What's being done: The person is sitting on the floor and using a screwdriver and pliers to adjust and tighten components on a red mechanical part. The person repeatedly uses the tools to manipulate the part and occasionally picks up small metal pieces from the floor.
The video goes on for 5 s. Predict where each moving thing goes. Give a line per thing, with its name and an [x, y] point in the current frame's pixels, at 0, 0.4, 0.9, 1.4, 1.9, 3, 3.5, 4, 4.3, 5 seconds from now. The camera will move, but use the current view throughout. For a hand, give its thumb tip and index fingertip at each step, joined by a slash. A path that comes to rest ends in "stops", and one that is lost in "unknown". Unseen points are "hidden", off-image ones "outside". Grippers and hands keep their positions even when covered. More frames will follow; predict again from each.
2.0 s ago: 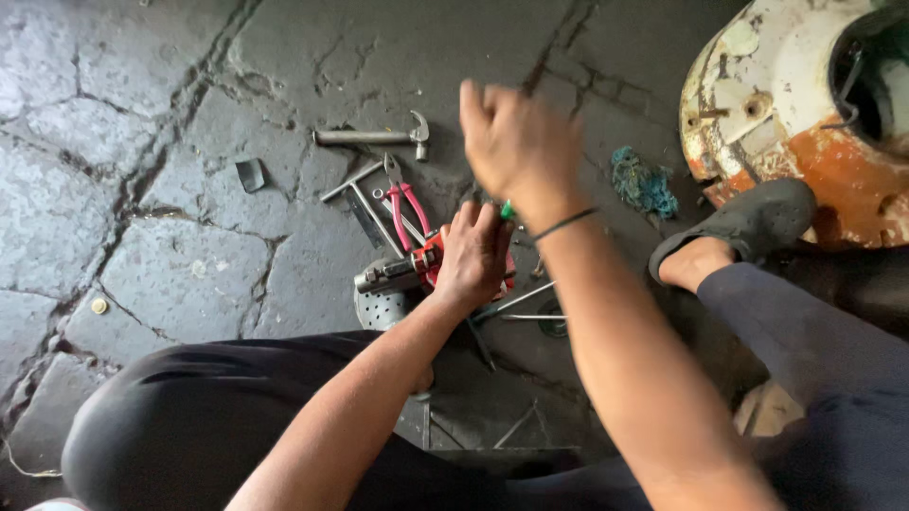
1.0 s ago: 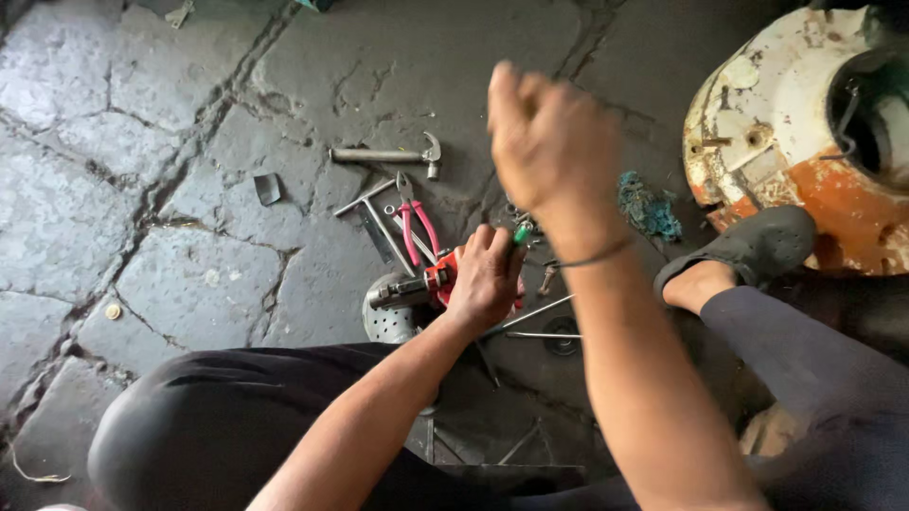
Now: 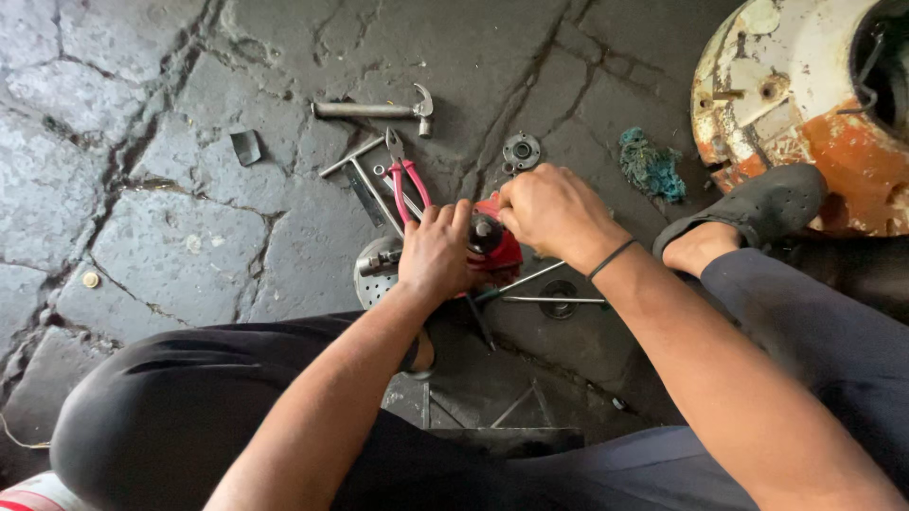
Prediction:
red mechanical part with metal shaft: [480, 247] [481, 250] [485, 248] [485, 248] [475, 252] [458, 254] stops
small green screwdriver: [527, 212] [530, 217] [530, 218] [527, 208] hidden [504, 202] stops
left hand: [491, 282]/[465, 204] [488, 282]/[466, 202] [490, 282]/[469, 202] [493, 284]/[470, 201] [508, 238]/[499, 211] [506, 215]/[497, 214] [503, 215]/[496, 209] [506, 221]/[496, 218] [500, 228]/[501, 228] [499, 212]/[498, 211]
right hand: [501, 215]/[503, 208] [534, 212]/[532, 215] [548, 205]/[545, 211] [524, 205]/[528, 201] [495, 187]/[503, 169] [499, 15]/[515, 52] outside/[524, 22] outside/[500, 39] [464, 125]/[486, 153] [496, 38]/[495, 107]

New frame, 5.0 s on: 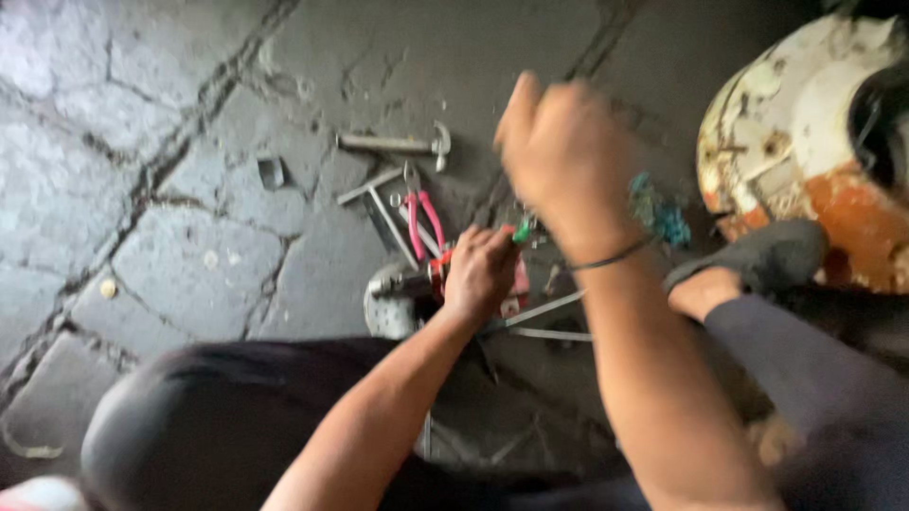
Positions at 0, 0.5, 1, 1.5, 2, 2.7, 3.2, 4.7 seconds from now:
red mechanical part with metal shaft: [469, 277] [468, 286] [488, 268] [494, 265] [499, 268] [494, 279] [500, 292] [468, 292]
small green screwdriver: [521, 233] [524, 233] [527, 234] [529, 235] [537, 247] [535, 268] hidden hidden
left hand: [515, 242]/[515, 240] [521, 261]/[519, 261] [515, 278]/[494, 225] [519, 279]/[484, 222] [529, 288]/[493, 235] [519, 271]/[476, 232] [517, 283]/[488, 240] [522, 290]/[518, 247]
right hand: [528, 85]/[521, 145] [505, 170]/[497, 208] [517, 236]/[521, 230] [538, 226]/[540, 234] [556, 242]/[550, 250] [525, 272]/[530, 253] [547, 287]/[546, 272] [508, 254]/[521, 240]

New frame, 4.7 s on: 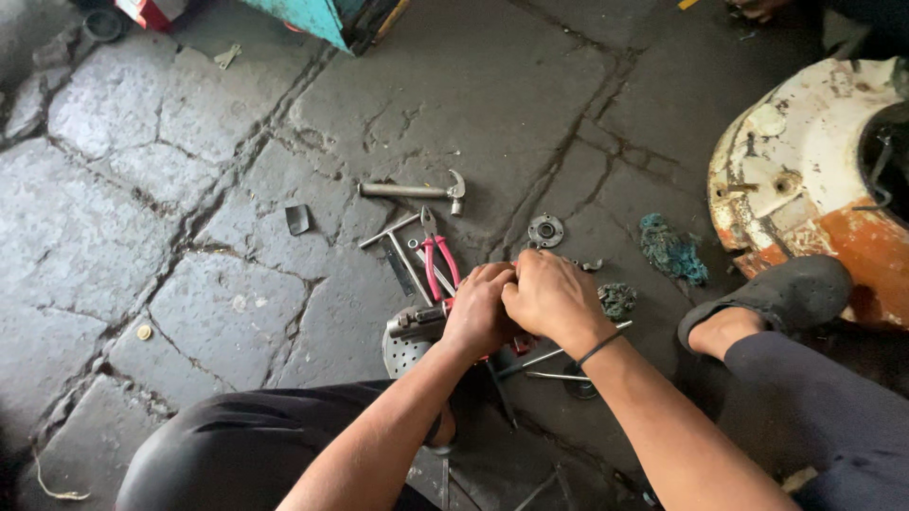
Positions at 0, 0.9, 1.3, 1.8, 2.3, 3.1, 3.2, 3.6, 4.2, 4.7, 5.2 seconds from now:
red mechanical part with metal shaft: [476, 321] [483, 327] [477, 298] [485, 294] [488, 297] [472, 326] [475, 327] [482, 329] [481, 344] stops
small green screwdriver: hidden hidden [549, 341] [560, 393] [548, 343] [524, 279] [527, 279] [540, 274] [520, 269] stops
pink-handled pliers: [435, 248] [435, 248] [435, 248] [435, 248] [458, 233] [615, 241] [617, 246] [650, 256] [580, 353] [571, 367] [579, 370]
left hand: [528, 318]/[522, 276] [521, 317]/[520, 294] [523, 331]/[517, 302] [533, 325]/[524, 310] [533, 322]/[523, 304] [526, 315]/[515, 297] [525, 315]/[514, 299] [533, 326]/[524, 300] [524, 315]/[517, 292] stops
right hand: [512, 283]/[525, 270] [476, 252]/[478, 263] [466, 262]/[478, 266] [449, 278]/[471, 274] [476, 246]/[471, 241] [619, 261]/[591, 263] [620, 267]/[592, 260] [602, 247]/[605, 207] [602, 391]/[584, 294] [598, 399]/[573, 303] [591, 394]/[580, 304]

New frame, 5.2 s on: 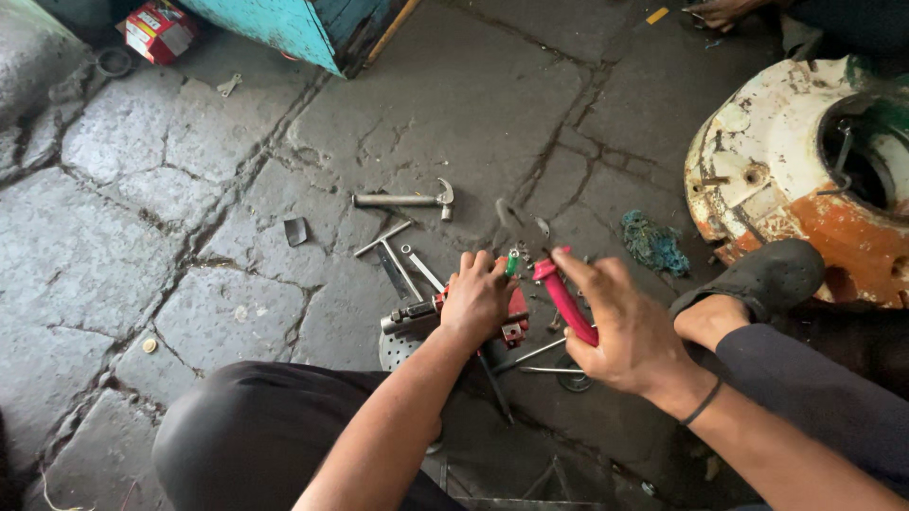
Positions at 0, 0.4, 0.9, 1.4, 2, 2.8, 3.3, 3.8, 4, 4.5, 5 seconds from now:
red mechanical part with metal shaft: [477, 312] [480, 309] [482, 309] [480, 311] [489, 297] [494, 299] [495, 300] [494, 298] [496, 296] [493, 298] [495, 304]
small green screwdriver: [511, 265] [514, 264] [513, 269] [512, 270] [570, 247] [570, 247] [570, 247] [570, 247] [570, 247] [585, 253] [537, 275]
pink-handled pliers: [547, 274] [546, 271] [548, 288] [547, 278] [634, 330] [614, 310] [626, 330] stops
left hand: [517, 287]/[506, 267] [519, 287]/[507, 266] [522, 287]/[509, 269] [520, 287]/[508, 268] [517, 284]/[508, 277] [510, 289]/[489, 264] [508, 300]/[487, 269] [508, 299]/[487, 271] [510, 299]/[489, 269] [512, 295]/[489, 268] [528, 317]/[491, 267]
right hand: [573, 335]/[555, 252] [569, 334]/[558, 252] [577, 340]/[556, 251] [575, 340]/[555, 250] [629, 359]/[659, 328] [604, 332]/[634, 300] [503, 314]/[511, 289] [523, 287]/[530, 279] [552, 256]/[561, 243] [565, 246]/[586, 245] [555, 277]/[547, 264]

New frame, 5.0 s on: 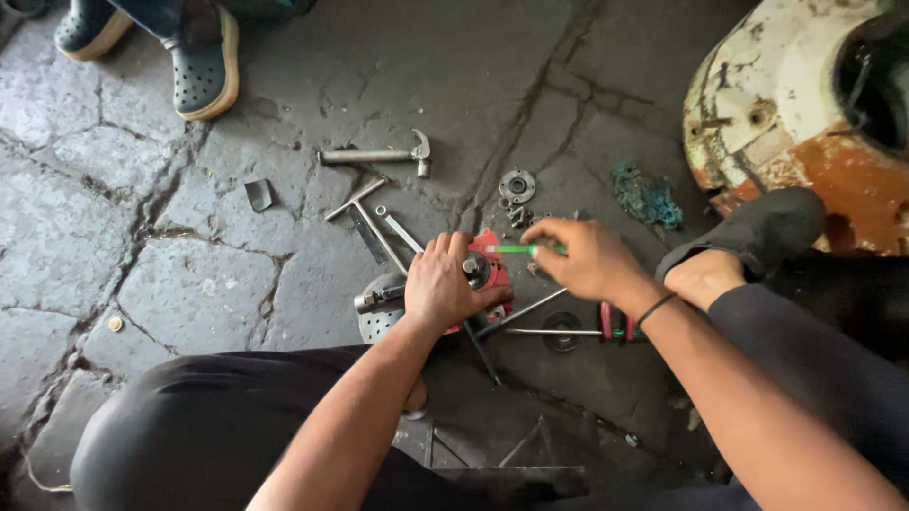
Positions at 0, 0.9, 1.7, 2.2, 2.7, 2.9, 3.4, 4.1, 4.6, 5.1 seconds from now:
red mechanical part with metal shaft: [473, 281] [474, 289] [483, 286] [485, 298] [494, 283] [501, 280] [498, 274] [488, 281] [485, 278] [481, 278]
small green screwdriver: [517, 248] [502, 269] hidden hidden hidden hidden hidden hidden hidden [518, 242]
left hand: [508, 294]/[468, 241] [510, 309]/[472, 253] [518, 278]/[508, 241] [513, 269]/[491, 239] [517, 253]/[502, 228] [520, 243]/[506, 227] [510, 234]/[495, 222] [507, 234]/[497, 222] [506, 264]/[505, 224] [499, 289]/[498, 237]
right hand: [535, 253]/[527, 238] [514, 258]/[519, 259] [518, 250]/[517, 246] [504, 245]/[516, 244] [535, 242]/[531, 242] [543, 242]/[536, 240] [533, 233]/[534, 231] [530, 236]/[528, 233] [537, 236]/[528, 238] [529, 235]/[531, 239]

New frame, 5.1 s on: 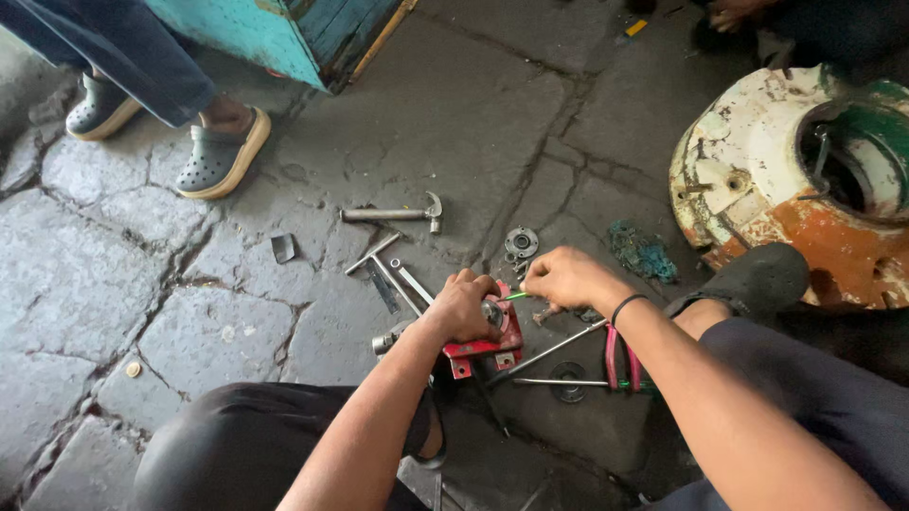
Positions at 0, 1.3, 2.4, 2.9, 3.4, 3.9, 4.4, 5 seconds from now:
small green screwdriver: [514, 295] hidden [499, 275] [517, 286] [529, 315] [534, 323] [514, 284] [514, 272]
left hand: [498, 339]/[495, 291] [513, 312]/[512, 304] [513, 283]/[495, 283] [526, 295]/[506, 291] [530, 320]/[514, 306] [533, 323]/[515, 312] [521, 290]/[506, 288] [524, 280]/[507, 284]
right hand: [524, 288]/[527, 292] [470, 255]/[484, 269] [570, 354]/[569, 360] [550, 362]/[549, 370] [530, 282]/[527, 287] [505, 304]/[505, 309] [524, 293]/[522, 300] [593, 289]/[590, 271]

